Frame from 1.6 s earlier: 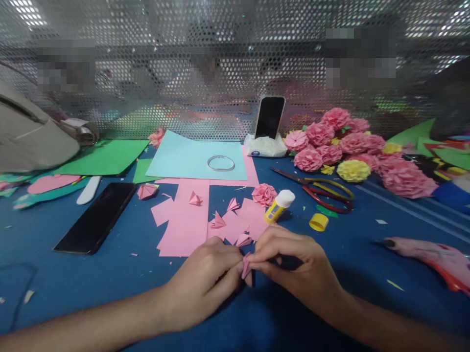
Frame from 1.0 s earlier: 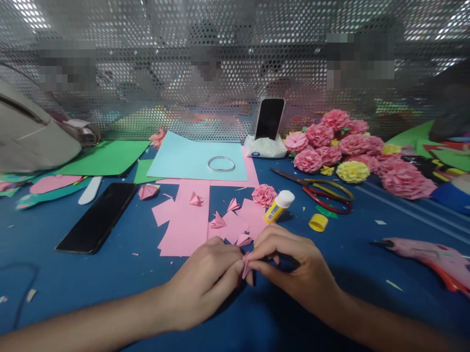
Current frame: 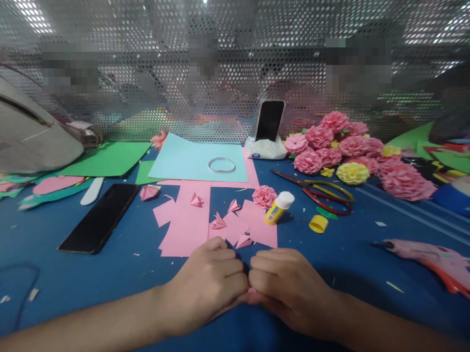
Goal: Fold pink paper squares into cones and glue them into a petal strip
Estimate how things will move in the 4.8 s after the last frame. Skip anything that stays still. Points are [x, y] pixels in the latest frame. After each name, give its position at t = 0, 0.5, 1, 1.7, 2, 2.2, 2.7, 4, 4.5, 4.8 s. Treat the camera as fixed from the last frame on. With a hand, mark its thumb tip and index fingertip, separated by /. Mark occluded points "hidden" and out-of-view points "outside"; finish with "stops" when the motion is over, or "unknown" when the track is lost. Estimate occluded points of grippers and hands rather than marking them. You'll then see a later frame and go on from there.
pink paper petal strip: [251, 292] [255, 281] [252, 276] [251, 278] [251, 278] [250, 278] [250, 276] [250, 281] [251, 271] [251, 314]
left hand: [262, 294]/[237, 294] [260, 288]/[246, 298] [252, 281]/[235, 285] [250, 282]/[235, 286] [252, 284]/[234, 285] [252, 287]/[235, 282] [248, 276]/[238, 282] [251, 286]/[238, 295] [256, 297]/[241, 288] outside/[258, 350]
right hand: [248, 298]/[261, 298] [257, 278]/[268, 293] [254, 276]/[252, 289] [256, 281]/[248, 288] [255, 280]/[244, 284] [250, 278]/[248, 288] [249, 277]/[255, 290] [249, 273]/[265, 292] [246, 263]/[251, 277] [246, 308]/[257, 318]

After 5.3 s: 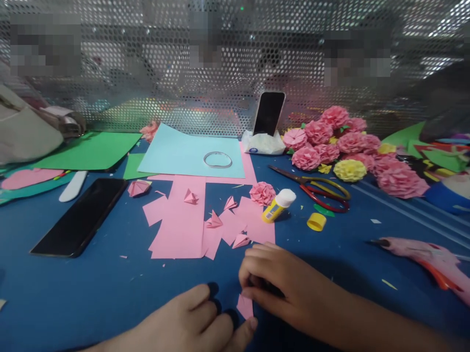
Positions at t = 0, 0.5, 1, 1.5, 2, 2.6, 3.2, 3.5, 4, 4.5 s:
pink paper petal strip: [245, 307] [245, 307] [244, 307] [245, 308] [244, 312] [243, 307] [251, 305] stops
yellow glue stick: [278, 204] [278, 204] [278, 204] [278, 204] [278, 204] [278, 204] [278, 204] [278, 205] [293, 264] [271, 288]
left hand: [233, 324]/[253, 317] [231, 325]/[253, 319] [236, 321]/[243, 324] [232, 335]/[258, 321] [230, 332]/[252, 321] [232, 340]/[258, 322] outside/[260, 321] outside/[260, 324] [234, 342]/[259, 322] [235, 339]/[259, 323]
right hand: [241, 292]/[250, 296] [245, 295]/[253, 303] [259, 312]/[260, 325] [248, 298]/[252, 303] [244, 307]/[249, 310] [269, 333]/[253, 332] [280, 219]/[273, 194] [272, 212]/[272, 208] [281, 276]/[281, 262] [258, 309]/[272, 296]

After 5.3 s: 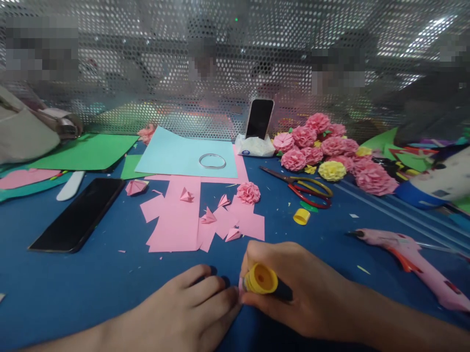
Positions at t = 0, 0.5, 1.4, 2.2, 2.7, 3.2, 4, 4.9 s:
yellow glue stick: [258, 280] [258, 273] [259, 281] [259, 282] [266, 267] [269, 263] [272, 205] [270, 196]
left hand: [231, 320]/[247, 306] [230, 323]/[247, 303] [230, 318]/[245, 304] [229, 321]/[247, 307] [229, 315]/[245, 303] [228, 318]/[245, 303] [238, 318]/[252, 291] [230, 305]/[234, 307]
right hand: [245, 297]/[249, 282] [244, 287]/[248, 273] [246, 295]/[248, 282] [250, 297]/[258, 289] [256, 282]/[266, 274] [257, 276]/[268, 270] [267, 211]/[275, 200] [268, 200]/[273, 175]

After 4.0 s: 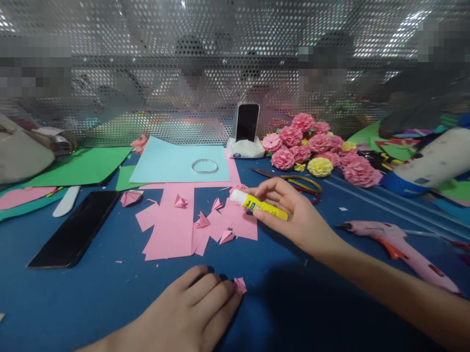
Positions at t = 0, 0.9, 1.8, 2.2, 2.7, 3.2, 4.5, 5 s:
yellow glue stick: [258, 205] [259, 196] [267, 196] stops
left hand: [230, 316]/[245, 290] [223, 304]/[228, 306] [223, 289]/[209, 300] [208, 258]/[190, 284] [211, 254]/[206, 267] [230, 233]/[231, 246] [234, 236]/[227, 242] [233, 237]/[224, 239]
right hand: [253, 211]/[261, 200] [256, 200]/[260, 176] [258, 199]/[258, 180] [272, 206]/[271, 197] [232, 236]/[229, 234] [226, 229]/[214, 223] [229, 229]/[225, 225] [226, 234]/[220, 229]

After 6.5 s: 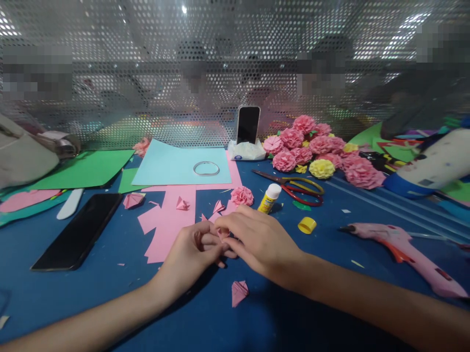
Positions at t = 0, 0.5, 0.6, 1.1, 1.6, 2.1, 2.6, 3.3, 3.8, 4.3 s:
folded pink paper cone: [222, 237] [223, 231] [223, 231] [224, 229] [236, 229] [230, 231] [228, 235] [223, 239] stops
left hand: [238, 242]/[227, 241] [236, 237]/[224, 240] [236, 239]/[223, 240] [235, 239]/[223, 239] [209, 216]/[202, 243] [205, 212]/[198, 238] [214, 222]/[219, 242] [235, 241]/[242, 269] [234, 238]/[242, 265] [235, 238]/[240, 258]
right hand: [227, 237]/[218, 235] [226, 234]/[220, 224] [227, 234]/[219, 225] [227, 234]/[224, 214] [232, 227]/[233, 221] [230, 234]/[231, 233] [226, 237]/[230, 227] [227, 236]/[228, 237] [227, 236]/[228, 241] [219, 235]/[227, 237]

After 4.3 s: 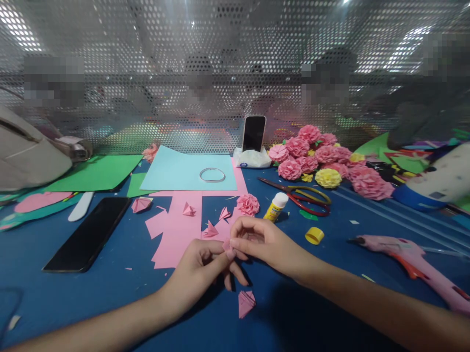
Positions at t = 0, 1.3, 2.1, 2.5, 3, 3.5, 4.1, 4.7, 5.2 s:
pink paper petal strip: [246, 302] [246, 302] [238, 308] [234, 321] [235, 317] stops
folded pink paper cone: [228, 246] [228, 253] [236, 262] [237, 264] [234, 241] [241, 245] [242, 256] [244, 253] [246, 248]
left hand: [243, 246]/[246, 267] [249, 255]/[254, 280] [253, 272]/[244, 302] [253, 269]/[252, 298] [233, 244]/[219, 273] [237, 248]/[222, 280] [240, 255]/[225, 263] [227, 237]/[234, 269] [224, 233]/[214, 270]
right hand: [227, 243]/[234, 245] [232, 251]/[231, 253] [228, 258]/[257, 265] [234, 256]/[251, 275] [237, 250]/[231, 237] [233, 258]/[234, 246] [237, 268]/[241, 265] [241, 268]/[245, 266] [242, 259]/[246, 261]

